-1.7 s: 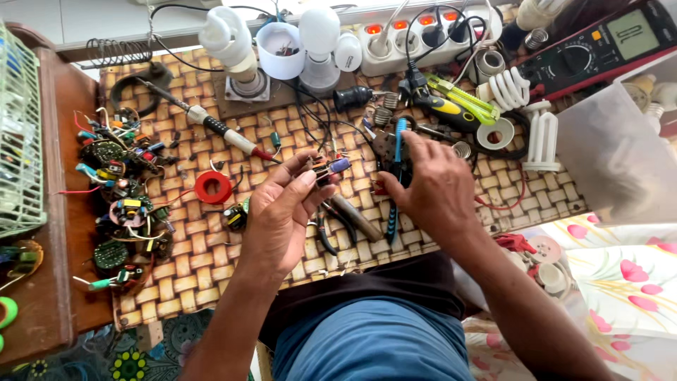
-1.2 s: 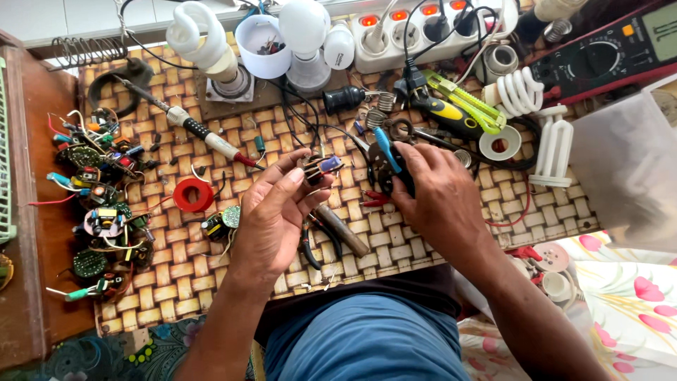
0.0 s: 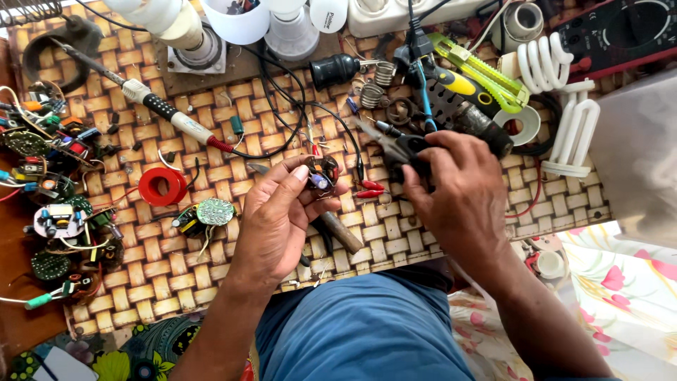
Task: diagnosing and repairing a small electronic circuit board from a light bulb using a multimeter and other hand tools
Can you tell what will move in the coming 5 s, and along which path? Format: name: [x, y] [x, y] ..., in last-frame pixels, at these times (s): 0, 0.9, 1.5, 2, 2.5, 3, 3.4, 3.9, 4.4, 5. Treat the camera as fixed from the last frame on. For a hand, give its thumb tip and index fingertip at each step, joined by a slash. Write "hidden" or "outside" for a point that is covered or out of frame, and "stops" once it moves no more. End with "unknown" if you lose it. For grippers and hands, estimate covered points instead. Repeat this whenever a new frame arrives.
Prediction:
small round circuit board with purple capacitor: [322, 175] [334, 171] [338, 173] [346, 175] [367, 187] [379, 189] [377, 197] [373, 192] [389, 218] [384, 201]
black-handled scissors: [394, 146] [372, 121] stops
red multimeter probe: hidden [427, 153] [427, 153] [427, 153] [427, 153] [427, 153] [427, 153] [433, 157] [448, 125] [450, 134]
black alligator clip: hidden [392, 174] [392, 174] [402, 176] [397, 172] [397, 173] [399, 175] [393, 165] [409, 184] [408, 187]
left hand: [304, 172]/[314, 159] [316, 168]/[326, 160] [322, 169]/[334, 164] [333, 169]/[351, 170] [356, 178]/[367, 168] [370, 181]/[379, 171] [369, 192]/[373, 180] [362, 183]/[368, 171] [386, 211]/[393, 194] [372, 180]/[388, 180]
right hand: [404, 169]/[421, 155] [424, 163]/[423, 155] [391, 191]/[398, 179] [394, 181]/[399, 170] [401, 170]/[400, 165] [411, 171]/[397, 166] [402, 181]/[402, 162] [427, 171]/[441, 151] [446, 133]/[455, 123] [393, 158]/[394, 145]

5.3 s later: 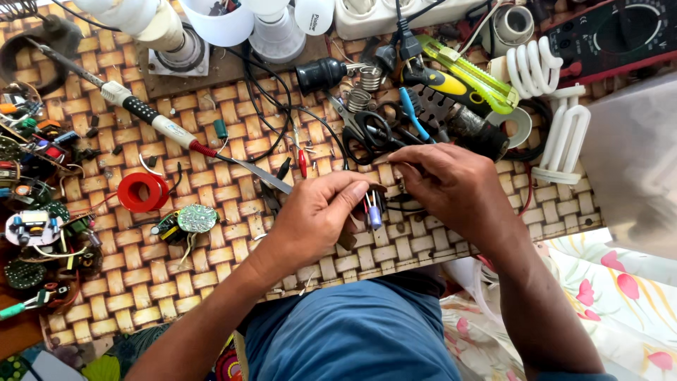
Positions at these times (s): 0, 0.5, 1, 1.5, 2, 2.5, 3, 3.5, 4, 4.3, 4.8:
small round circuit board with purple capacitor: [372, 205] [370, 188] [370, 195] [371, 197] [373, 199] [374, 187] [378, 194] [383, 205] [380, 213] [377, 205] [377, 198]
blue and black toothbrush: [416, 120] [416, 120] [416, 120] [416, 120] [416, 120] [416, 120] [426, 148] [411, 131] [414, 106] [401, 103] [401, 103]
red multimeter probe: [444, 140] [444, 140] [444, 140] [444, 140] [444, 140] [444, 140] [444, 140] [430, 162] [440, 147] [439, 143] hidden
black alligator clip: [400, 198] [395, 191] [387, 193] [386, 195] [385, 195] hidden hidden hidden hidden hidden hidden
left hand: [362, 182]/[378, 185] [361, 169]/[374, 180] [361, 178]/[375, 180] [360, 178]/[375, 180] [358, 178]/[374, 175] [375, 197]/[381, 181] [377, 200]/[382, 182] [379, 211]/[382, 187] [380, 220]/[384, 197] [379, 215]/[385, 192] [378, 204]/[383, 184]
right hand: [394, 165]/[390, 156] [397, 172]/[395, 167] [394, 171]/[389, 173] [393, 173]/[388, 177] [395, 174]/[383, 177] [396, 178]/[392, 170] [436, 184]/[445, 162] [427, 163]/[435, 148] [431, 144]/[435, 120] [425, 149]/[435, 121] [386, 170]/[371, 146]

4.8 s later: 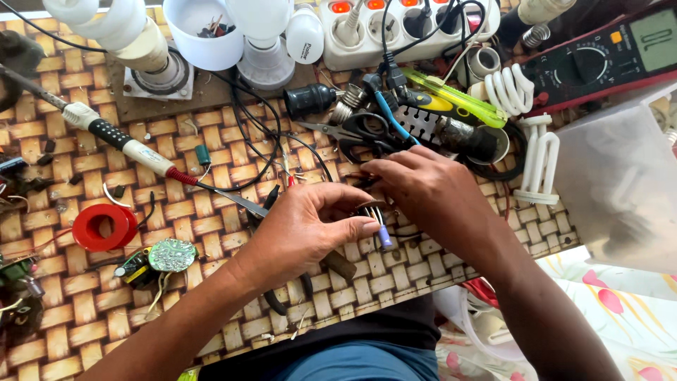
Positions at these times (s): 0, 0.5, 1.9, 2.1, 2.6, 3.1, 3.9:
small round circuit board with purple capacitor: [377, 220] [380, 186] [391, 193] [389, 197] [381, 198] [386, 188] [387, 190]
left hand: [379, 227]/[381, 206] [367, 195]/[367, 174] [385, 197]/[388, 180] [386, 200]/[393, 186] [374, 196]/[388, 182] [380, 190]/[385, 175] [382, 194]/[385, 179]
right hand: [381, 192]/[366, 168] [408, 159]/[414, 151] [435, 160]/[411, 157] [440, 155]/[422, 153] [438, 145]/[424, 146] [437, 154]/[408, 155] [425, 157]/[401, 159]

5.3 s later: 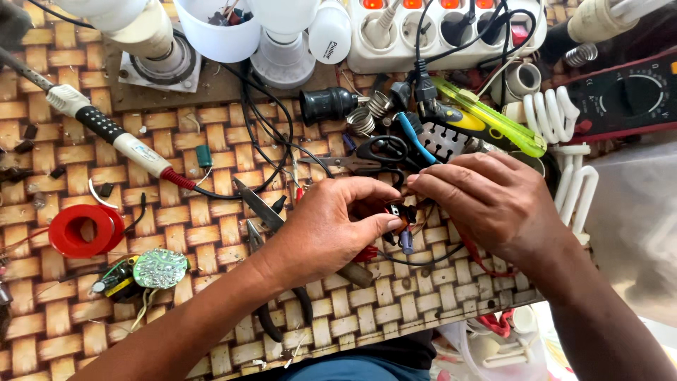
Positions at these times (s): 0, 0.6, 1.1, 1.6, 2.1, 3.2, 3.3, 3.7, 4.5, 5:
red multimeter probe: [469, 243] hidden hidden [445, 215] stops
red alligator clip: [369, 251] [369, 251] [369, 251] [369, 251] [431, 276] [442, 236] [440, 235] [429, 227] [426, 230] [432, 223]
red alligator clip: [363, 258] [363, 258] [363, 258] [363, 258] [438, 290] [466, 251] [466, 249] [455, 232] [454, 237] [462, 227]
left hand: [399, 220]/[405, 202] [397, 219]/[405, 202] [396, 217]/[406, 201] [398, 213]/[403, 199] [398, 212]/[403, 198] [397, 210]/[399, 198] [397, 210]/[399, 197] [395, 202]/[398, 194] [399, 210]/[401, 199] [398, 212]/[400, 201]
right hand: [427, 196]/[411, 179] [431, 200]/[410, 183] [432, 208]/[408, 181] [385, 276]/[395, 254] [434, 282]/[421, 259] [443, 241]/[438, 216] [439, 239]/[434, 218] [433, 228]/[432, 220] [435, 225]/[428, 222] [435, 224]/[433, 212]

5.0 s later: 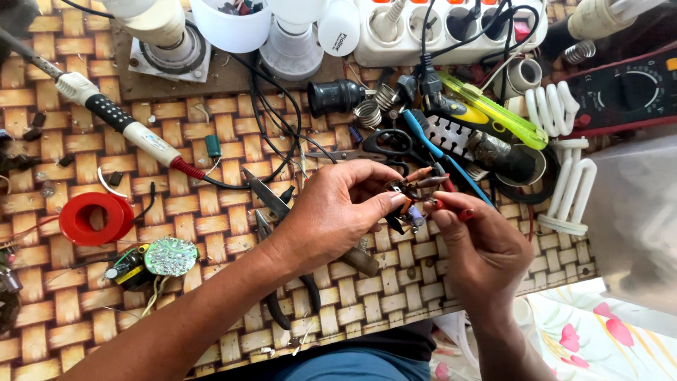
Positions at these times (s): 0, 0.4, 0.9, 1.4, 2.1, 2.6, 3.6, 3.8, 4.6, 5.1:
small round circuit board with purple capacitor: [405, 205] [406, 204] [399, 200] [389, 189] [400, 194] [402, 201] [403, 204] [403, 213] [390, 213] [390, 213]
red alligator clip: [440, 205] [432, 217] stops
red alligator clip: [465, 214] [455, 212] [441, 209] [430, 208] [423, 207] [420, 210] [418, 218] [424, 225] [420, 232] [423, 233]
left hand: [403, 198]/[405, 188] [405, 198]/[403, 187] [402, 196]/[405, 183] [407, 204]/[410, 192] [404, 206]/[407, 197] [404, 208]/[406, 202] [414, 215]/[414, 207] [412, 215]/[424, 201] [366, 167]/[385, 163] [369, 171]/[386, 166]
right hand: [440, 210]/[438, 199] [451, 217]/[453, 224] [449, 212]/[441, 182] [425, 213]/[432, 201] [425, 211]/[427, 203] [424, 209]/[423, 209] [425, 220]/[423, 218] [430, 227]/[431, 221] [422, 248]/[428, 237] [460, 244]/[460, 228]

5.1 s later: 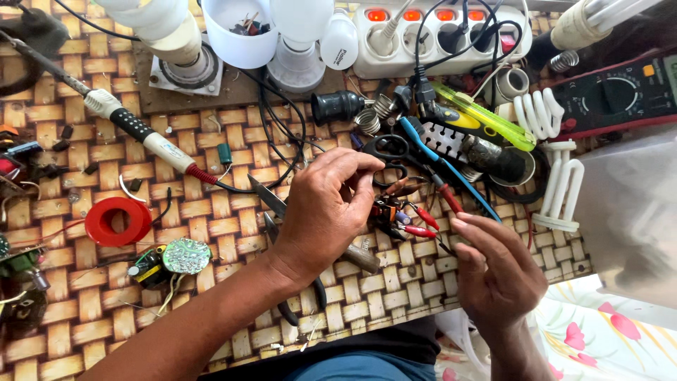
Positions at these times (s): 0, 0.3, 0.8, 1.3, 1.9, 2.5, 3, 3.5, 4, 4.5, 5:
black power plug: [423, 91] [423, 91] [423, 91] [423, 91] [423, 91] [423, 91] [423, 91] [423, 91] [426, 91] [488, 49] [513, 50]
left hand: [367, 176]/[383, 170] [375, 171]/[382, 161] [332, 179]/[375, 157] [327, 153]/[370, 148] [329, 154]/[373, 157] [328, 168]/[367, 155] [333, 159]/[370, 154] [333, 159]/[369, 151] [331, 160]/[369, 153] [332, 158]/[367, 152] [338, 160]/[366, 154]
right hand: [454, 242]/[453, 227] [503, 231]/[482, 218] [489, 222]/[475, 217] [477, 190]/[470, 182] [531, 56]/[526, 55] [514, 38]/[515, 56] [504, 57]/[503, 63] [476, 82]/[474, 84] [419, 102]/[435, 90] [470, 76]/[475, 54] [510, 72]/[506, 61]

